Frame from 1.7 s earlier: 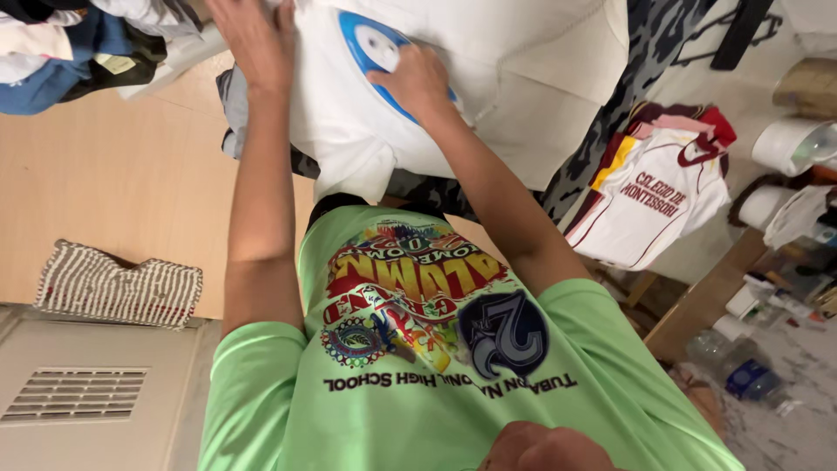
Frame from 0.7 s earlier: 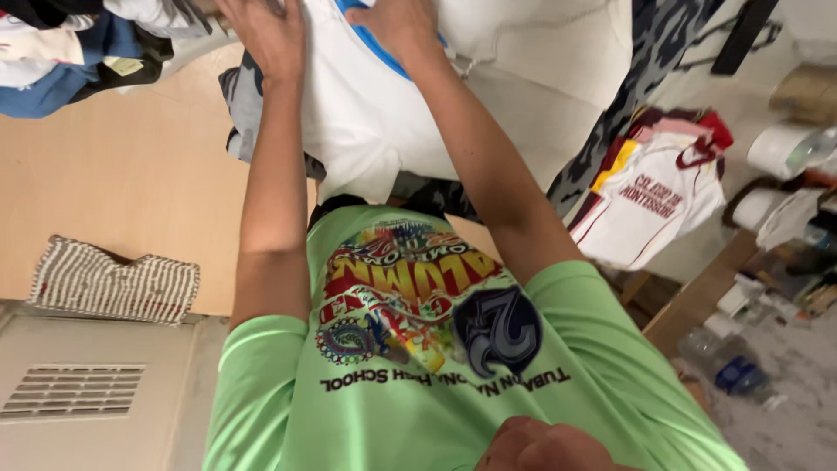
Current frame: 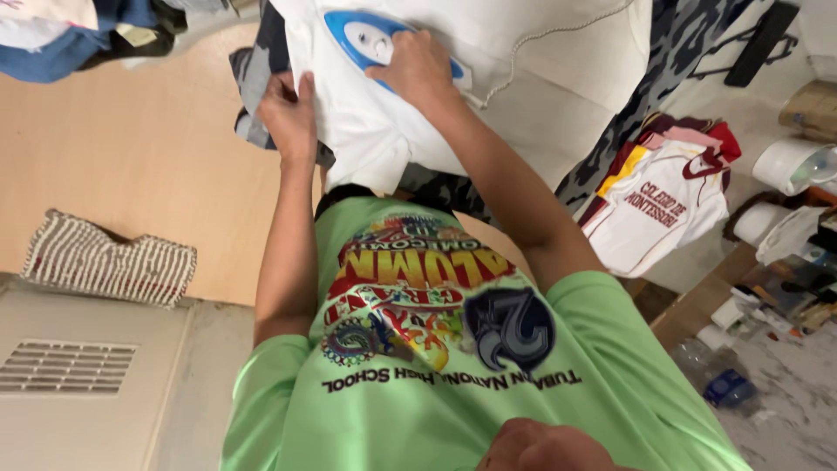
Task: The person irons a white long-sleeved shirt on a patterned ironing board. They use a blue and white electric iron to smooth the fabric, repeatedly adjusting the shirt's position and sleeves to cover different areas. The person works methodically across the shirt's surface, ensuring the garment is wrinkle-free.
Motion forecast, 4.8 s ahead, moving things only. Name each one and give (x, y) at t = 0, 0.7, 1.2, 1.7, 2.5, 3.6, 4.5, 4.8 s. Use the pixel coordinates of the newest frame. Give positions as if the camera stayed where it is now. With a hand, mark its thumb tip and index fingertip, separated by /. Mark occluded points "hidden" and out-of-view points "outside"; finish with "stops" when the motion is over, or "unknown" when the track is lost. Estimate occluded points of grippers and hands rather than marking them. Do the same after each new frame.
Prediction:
blue and white electric iron: (390, 52) (356, 35) (355, 58) (432, 106) (474, 164) (580, 167) (640, 78) (659, 49)
white collared shirt: (464, 59) (459, 48) (453, 45) (444, 61) (429, 90) (455, 31) stops
left hand: (306, 71)/(300, 80) (302, 105)/(297, 110) (301, 107)/(295, 104) (303, 104)/(293, 108) (300, 104)/(294, 111) (490, 173)/(487, 110) (536, 117)/(546, 62) (566, 50)/outside
right hand: (371, 77)/(401, 59) (334, 76)/(362, 57) (333, 88)/(357, 64) (406, 135)/(429, 115) (453, 192)/(473, 178) (555, 186)/(576, 174) (627, 74)/(650, 76) (639, 52)/(650, 65)

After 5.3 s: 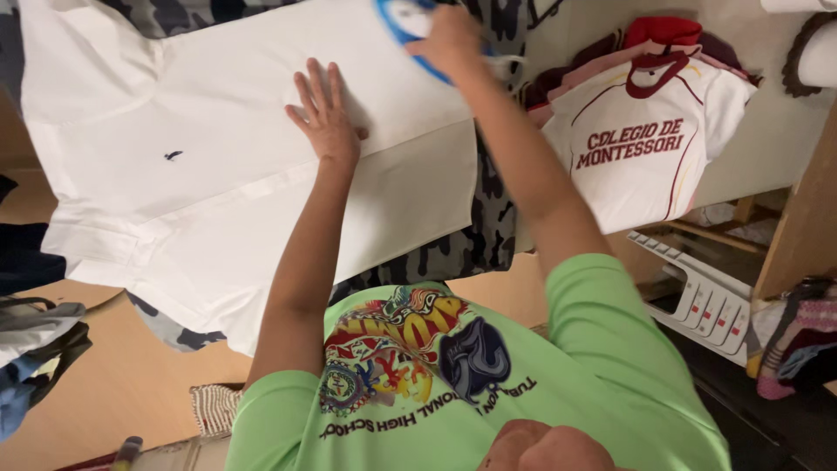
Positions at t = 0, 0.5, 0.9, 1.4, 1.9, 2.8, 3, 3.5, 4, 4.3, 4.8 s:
blue and white electric iron: (432, 31) (414, 31) (254, 56) (243, 69) (138, 132) (379, 89) (408, 57) (448, 9) (467, 15) (460, 51) (447, 106)
white collared shirt: (262, 177) (262, 177) (262, 177) (288, 173) (293, 171) (279, 163) stops
left hand: (365, 136)/(328, 65) (281, 127)/(208, 101) (223, 148)/(156, 133) (75, 153)/(18, 136) (87, 194)/(71, 183) (243, 141)/(131, 108) (327, 147)/(240, 104) (333, 143)/(247, 103) (328, 143)/(241, 107) (360, 157)/(312, 127) (385, 183)/(336, 150)
right hand: (404, 50)/(434, 25) (393, 63)/(420, 42) (235, 85)/(262, 54) (238, 105)/(252, 66) (143, 163)/(147, 124) (367, 108)/(393, 80) (391, 76)/(420, 51) (433, 29)/(462, 11) (451, 15)/outside (451, 78)/(467, 51) (444, 145)/(452, 118)

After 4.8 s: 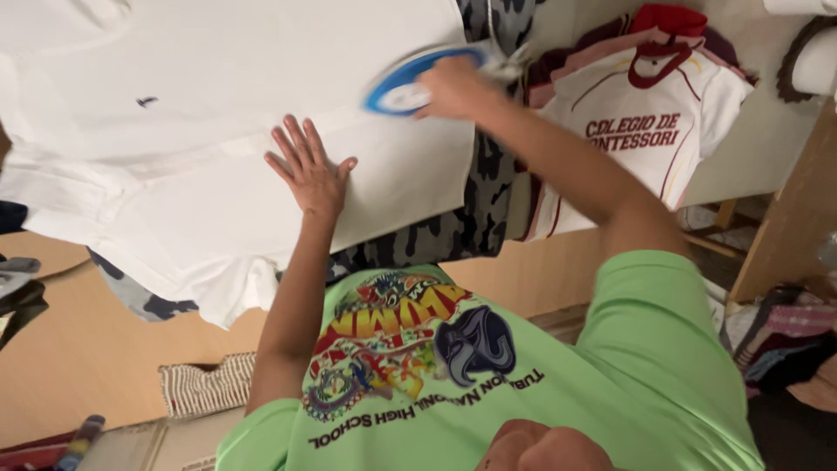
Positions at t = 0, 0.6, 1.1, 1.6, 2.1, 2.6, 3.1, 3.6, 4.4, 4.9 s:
blue and white electric iron: (425, 81) (442, 159) (418, 140) (464, 126) (439, 155) (454, 141) (483, 33) outside outside outside
white collared shirt: (242, 131) (242, 131) (255, 145) (257, 144) (261, 138) (258, 137) (255, 118) (255, 118) (247, 98) (249, 109)
left hand: (357, 161)/(303, 122) (354, 126)/(347, 118) (347, 108)/(342, 106) (339, 131)/(349, 110) (344, 134)/(354, 105) (342, 130)/(361, 103) (370, 129)/(405, 98) (384, 140)/(412, 106) (135, 241)/(79, 257) (94, 242)/(79, 250)
right hand: (421, 123)/(430, 95) (436, 187)/(445, 166) (411, 170)/(428, 146) (445, 147)/(468, 125) (426, 171)/(446, 155) (440, 157)/(462, 138) (532, 42)/(545, 21) outside (197, 17)/(194, 8) outside

